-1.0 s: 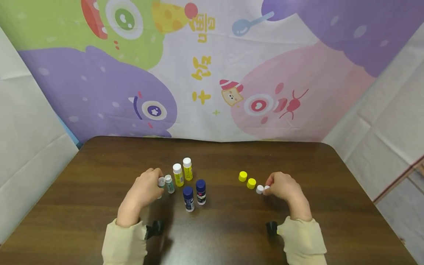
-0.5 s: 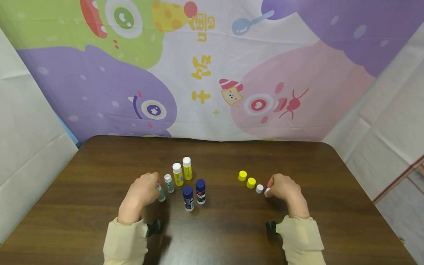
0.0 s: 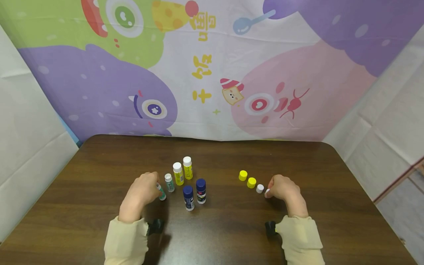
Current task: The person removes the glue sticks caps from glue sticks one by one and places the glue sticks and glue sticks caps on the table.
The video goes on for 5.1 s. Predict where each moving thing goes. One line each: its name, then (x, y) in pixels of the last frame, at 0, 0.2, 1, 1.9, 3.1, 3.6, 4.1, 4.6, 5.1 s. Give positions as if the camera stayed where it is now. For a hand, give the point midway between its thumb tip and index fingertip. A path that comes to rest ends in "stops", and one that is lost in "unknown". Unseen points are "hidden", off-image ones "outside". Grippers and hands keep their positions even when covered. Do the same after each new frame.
dark blue glue stick: (201, 195) (201, 195) (201, 195) (201, 195) (205, 193) (206, 178) (207, 170) (209, 172) (211, 173)
dark blue cap: (201, 183) (201, 183) (201, 183) (201, 183) (205, 182) (215, 171) (226, 170) (227, 172) (229, 172)
left hand: (159, 188) (158, 187) (161, 184) (181, 177) (198, 189) (207, 177) (206, 168) (207, 169) (209, 170)
right hand: (264, 190) (265, 191) (264, 192) (221, 180) (203, 182) (212, 171) (223, 169) (219, 170) (220, 171)

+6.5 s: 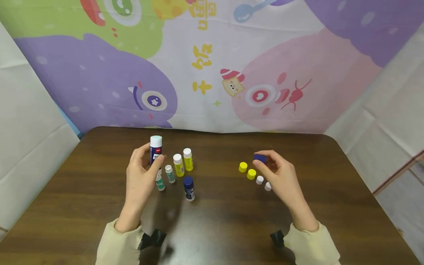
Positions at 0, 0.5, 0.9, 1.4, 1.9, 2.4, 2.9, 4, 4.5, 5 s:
dark blue glue stick: (156, 152) (143, 171) (147, 185) (147, 187) stops
dark blue cap: (260, 159) (278, 177) (281, 189) (279, 190) stops
dark blue glue stick: (189, 193) (189, 193) (189, 193) (189, 193) (189, 193) (190, 193) (190, 196) (197, 194) (196, 194) (145, 177)
dark blue cap: (188, 181) (188, 181) (188, 181) (188, 181) (188, 181) (188, 181) (194, 185) (214, 190) (220, 189) (270, 173)
left hand: (161, 148) (146, 167) (149, 180) (148, 183) (157, 174) (189, 183) (192, 192) (201, 191) (197, 191) (154, 172)
right hand: (250, 157) (268, 175) (272, 186) (271, 189) (266, 179) (214, 178) (190, 186) (207, 188) (214, 187) (261, 170)

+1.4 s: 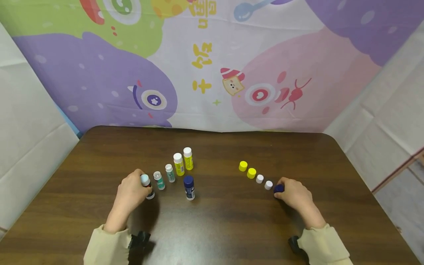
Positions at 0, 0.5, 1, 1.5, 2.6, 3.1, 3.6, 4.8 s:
dark blue glue stick: (190, 191) (190, 191) (191, 192) (191, 195) (198, 193) (198, 192) (147, 176) (139, 195)
dark blue cap: (189, 180) (189, 180) (189, 180) (195, 185) (214, 189) (220, 188) (270, 172) (287, 191)
left hand: (148, 182) (158, 173) (189, 183) (192, 191) (201, 190) (198, 191) (155, 172) (140, 193)
right hand: (271, 187) (266, 178) (214, 177) (190, 185) (207, 187) (215, 186) (261, 169) (278, 189)

